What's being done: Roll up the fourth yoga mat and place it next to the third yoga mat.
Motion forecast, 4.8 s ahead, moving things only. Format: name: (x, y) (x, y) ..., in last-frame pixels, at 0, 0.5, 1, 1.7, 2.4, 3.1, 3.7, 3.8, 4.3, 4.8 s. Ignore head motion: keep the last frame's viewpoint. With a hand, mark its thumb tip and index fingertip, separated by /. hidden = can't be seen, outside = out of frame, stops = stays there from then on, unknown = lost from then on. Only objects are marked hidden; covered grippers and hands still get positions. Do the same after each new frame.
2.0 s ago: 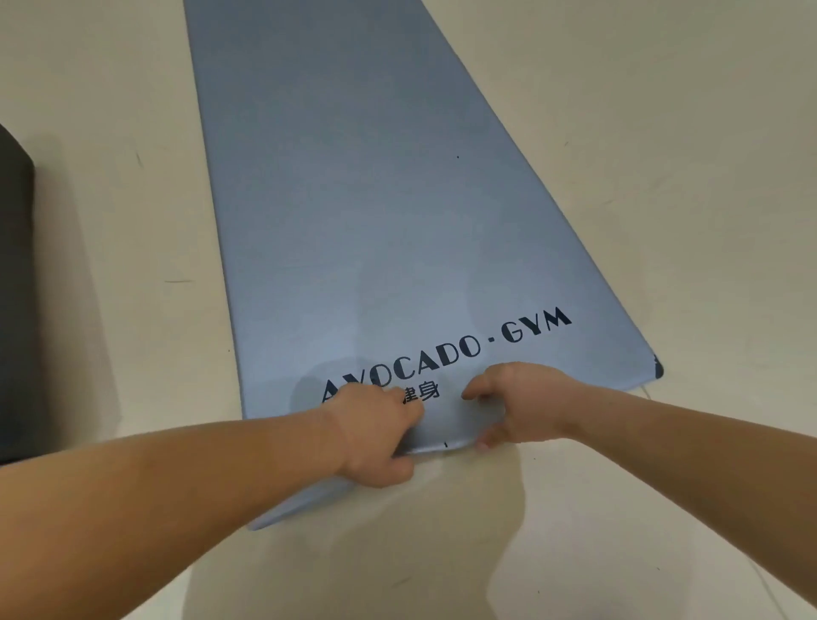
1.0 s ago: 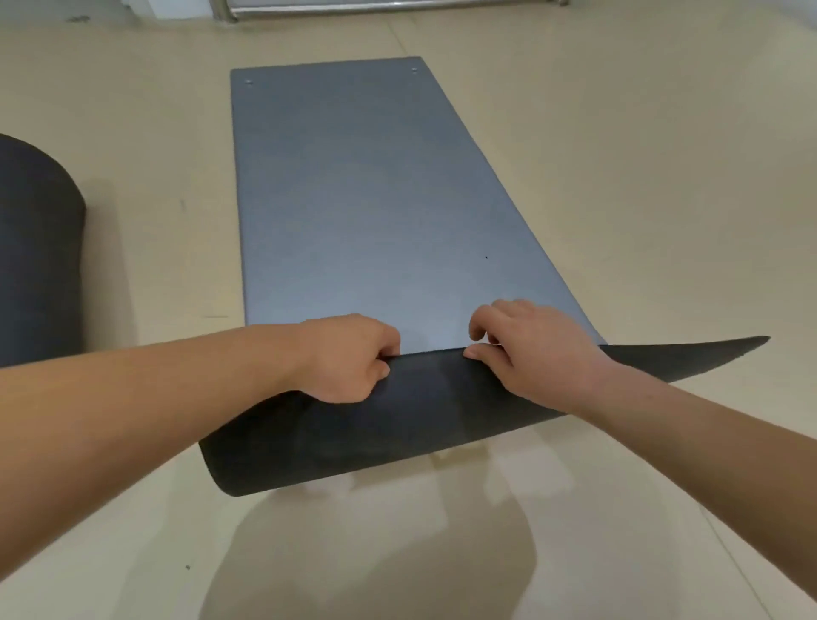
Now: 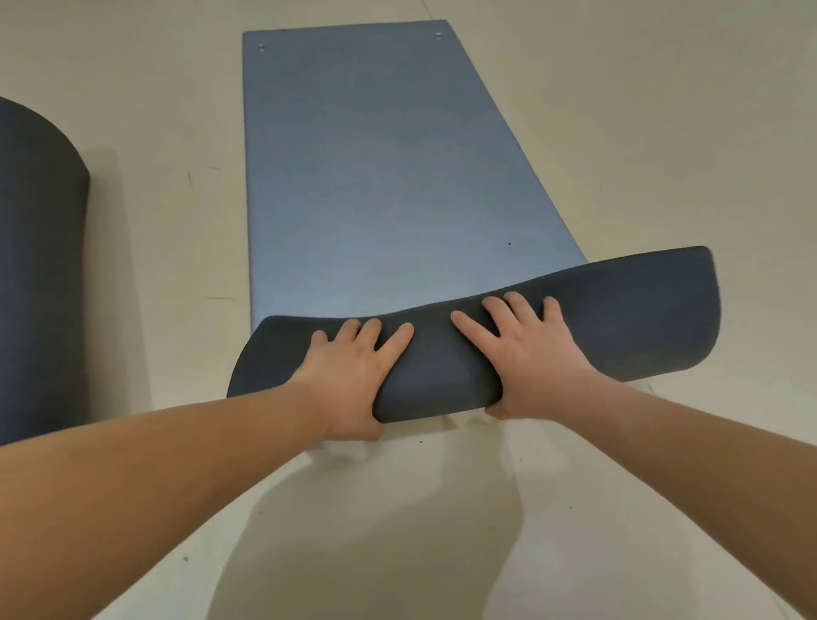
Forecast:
blue and black yoga mat: (408, 256) (404, 302) (402, 284) (397, 303) (400, 277) (387, 275) (387, 310) (389, 312) (384, 296) (380, 279)
left hand: (385, 423)/(407, 320) (357, 500)/(412, 406) (371, 424)/(382, 349) (354, 484)/(375, 415) (352, 368)/(360, 315) (340, 424)/(361, 323) (316, 437)/(349, 340) (324, 421)/(345, 320) (335, 455)/(348, 344) (329, 380)/(336, 301)
right hand: (482, 409)/(459, 309) (505, 486)/(454, 394) (474, 393)/(465, 347) (484, 476)/(448, 406) (452, 433)/(422, 303) (446, 415)/(411, 308) (449, 483)/(407, 344) (446, 472)/(406, 337) (426, 408)/(396, 309) (421, 408)/(399, 283)

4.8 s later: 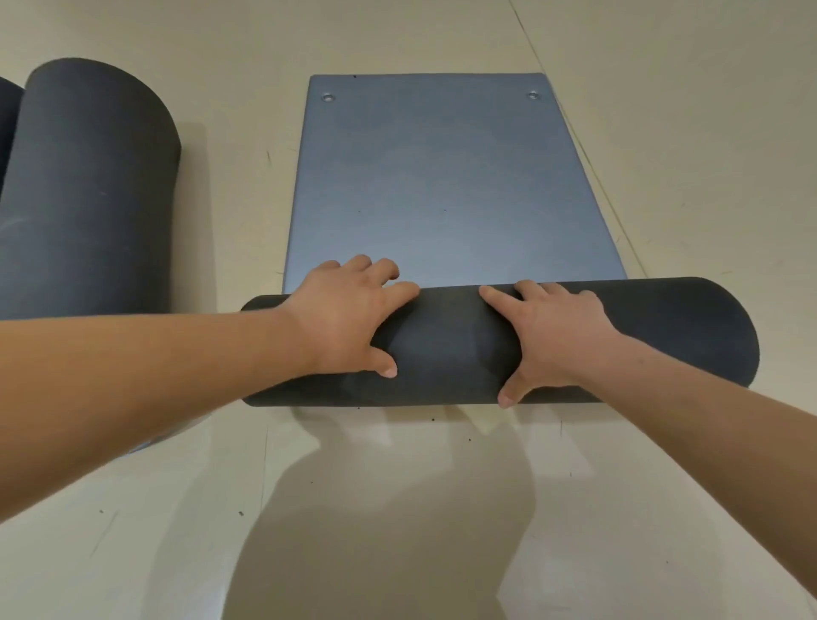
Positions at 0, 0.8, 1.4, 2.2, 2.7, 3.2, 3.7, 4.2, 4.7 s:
blue and black yoga mat: (460, 275) (460, 241) (463, 230) (470, 366) (468, 330) (459, 308) (454, 291) (470, 343) (498, 359)
left hand: (399, 367)/(411, 291) (385, 325)/(397, 244) (363, 329)/(384, 246) (349, 413)/(381, 359) (415, 416)/(392, 347) (381, 396)/(389, 286) (366, 398)/(373, 288) (363, 429)/(378, 353) (370, 360)/(381, 268)
right hand: (487, 408)/(475, 280) (461, 338)/(458, 232) (474, 320)/(449, 228) (511, 398)/(476, 327) (471, 395)/(456, 285) (459, 399)/(443, 273) (459, 374)/(434, 249) (491, 425)/(457, 298) (487, 389)/(474, 279)

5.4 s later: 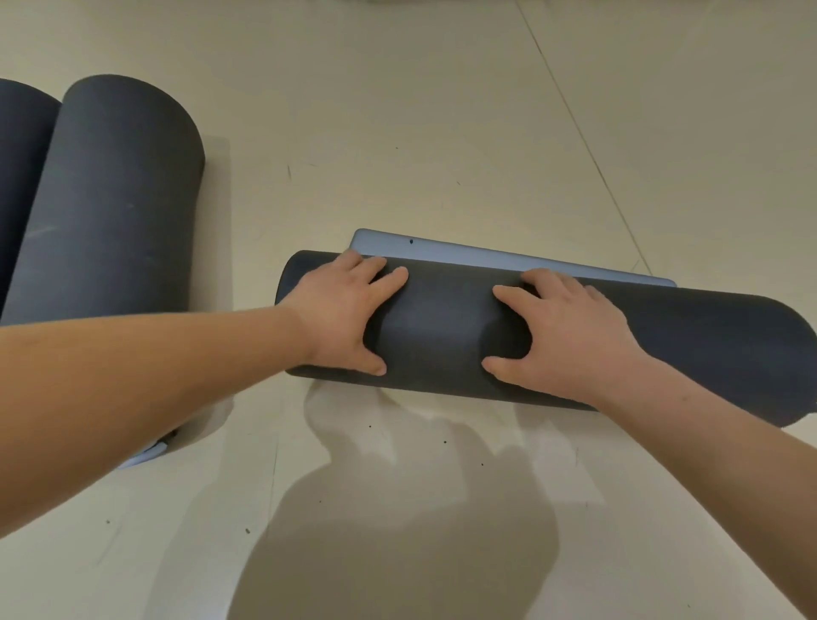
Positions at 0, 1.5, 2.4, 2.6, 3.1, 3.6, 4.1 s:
blue and black yoga mat: (530, 335) (539, 324) (528, 332) (508, 324) (502, 323) (468, 285) (412, 261)
left hand: (392, 371)/(408, 267) (464, 422)/(435, 363) (455, 421)/(470, 312) (427, 401)/(440, 305) (435, 411)/(443, 314) (417, 448)/(408, 373) (316, 452)/(365, 366)
right hand: (476, 367)/(491, 277) (573, 361)/(572, 263) (514, 320)/(536, 271) (477, 299)/(503, 256) (508, 329)/(549, 287) (451, 313)/(454, 266) (387, 308)/(395, 259)

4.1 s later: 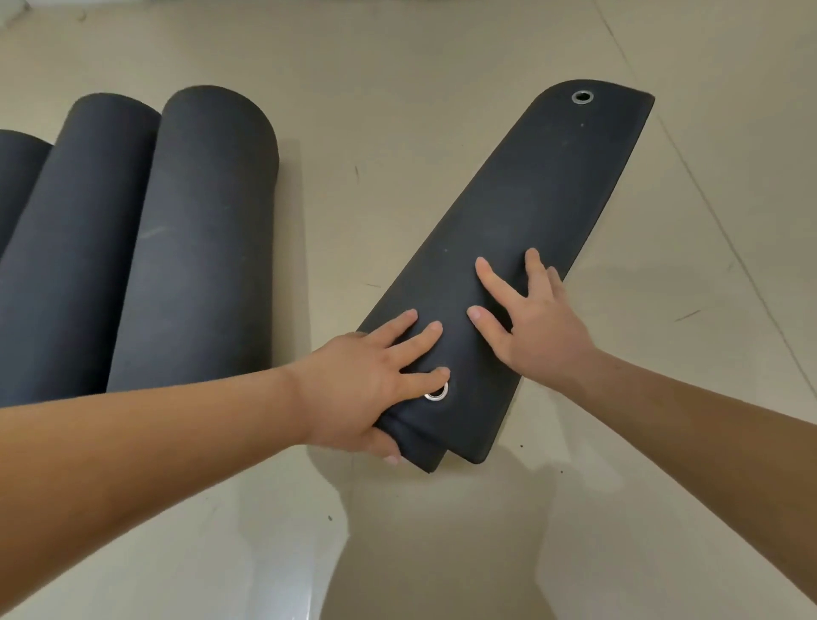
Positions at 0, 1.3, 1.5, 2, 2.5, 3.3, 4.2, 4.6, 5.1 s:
blue and black yoga mat: (504, 262) (468, 250) (461, 244) (453, 239) (454, 251) (407, 246) (355, 238) stops
left hand: (409, 449)/(454, 367) (417, 397)/(376, 304) (383, 361)/(367, 278) (399, 395)/(364, 281) (413, 374)/(382, 311) (375, 377)/(313, 306) (349, 354)/(293, 315) (353, 356)/(308, 320) (348, 373)/(293, 307)
right hand: (475, 309)/(481, 259) (445, 289)/(465, 248) (405, 265)/(426, 226) (402, 271)/(468, 231) (400, 265)/(427, 220) (370, 269)/(423, 233) (321, 275)/(346, 223) (319, 287)/(336, 229) (328, 310)/(325, 252)

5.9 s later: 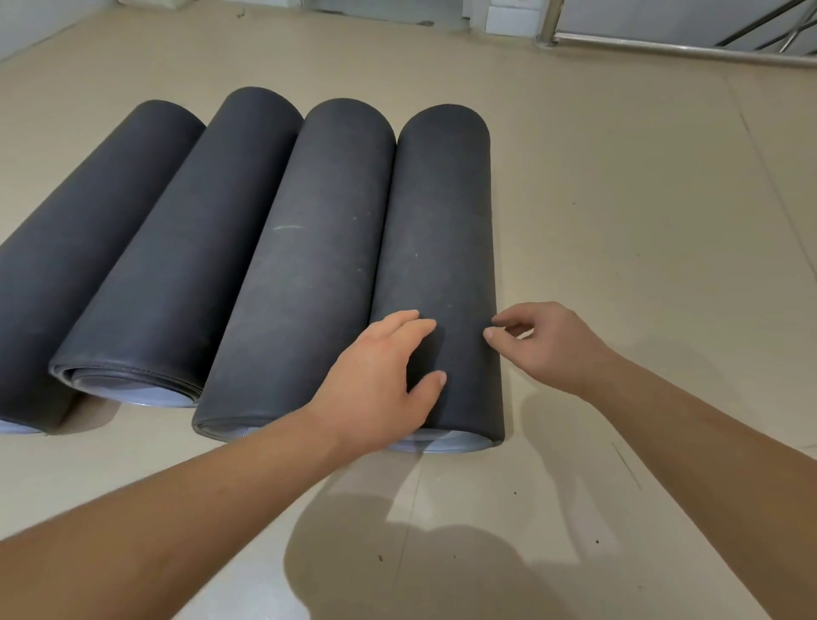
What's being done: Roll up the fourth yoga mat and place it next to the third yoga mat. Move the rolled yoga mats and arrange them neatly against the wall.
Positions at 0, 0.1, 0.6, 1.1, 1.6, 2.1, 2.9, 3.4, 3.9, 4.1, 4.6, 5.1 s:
rolled black yoga mat: (87, 249) (87, 249) (87, 249) (87, 249) (87, 249) (87, 249) (87, 249) (87, 249) (87, 249) (87, 249) (124, 237) (69, 218)
left hand: (440, 369)/(430, 315) (433, 369)/(433, 314) outside unknown

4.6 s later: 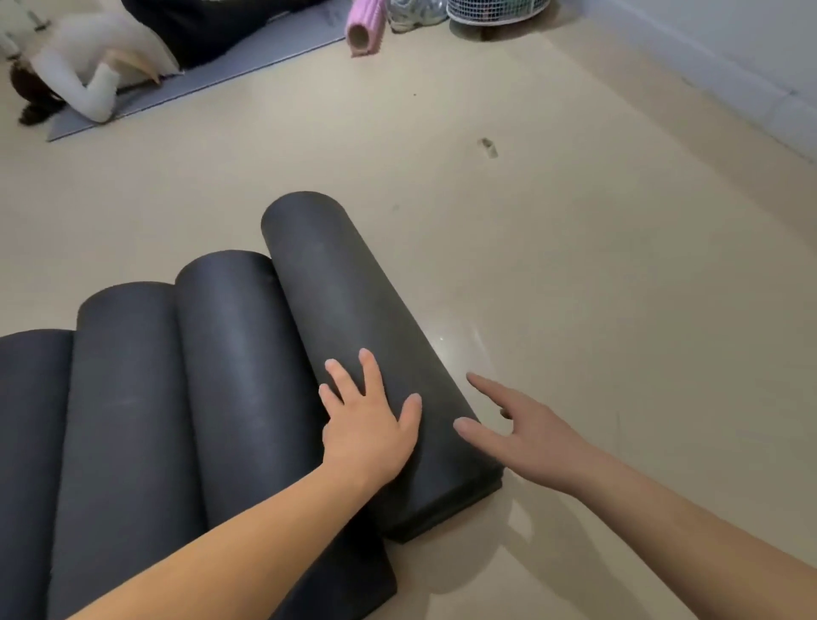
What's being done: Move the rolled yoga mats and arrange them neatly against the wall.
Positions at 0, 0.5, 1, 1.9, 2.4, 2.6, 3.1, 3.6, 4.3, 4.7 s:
rolled black yoga mat: (373, 352) (414, 326) (616, 357) (724, 472) (730, 538) (727, 529) outside (759, 577) (742, 588) outside
left hand: (414, 390)/(362, 346) (439, 356)/(394, 346) (614, 448)/(579, 357) (551, 535)/(571, 505) (531, 512)/(535, 375) (538, 517)/(516, 375) (564, 434)/(577, 352) (518, 447)/(491, 391) (508, 465)/(491, 433) (653, 476)/(624, 434)
right hand: (460, 415)/(469, 365) (475, 389)/(492, 338) (629, 500)/(642, 441) (634, 559)/(576, 400) (659, 575)/(599, 404) (655, 568)/(605, 407) (679, 518)/(707, 407) (607, 580)/(595, 416) (608, 584)/(600, 426) outside/(759, 442)

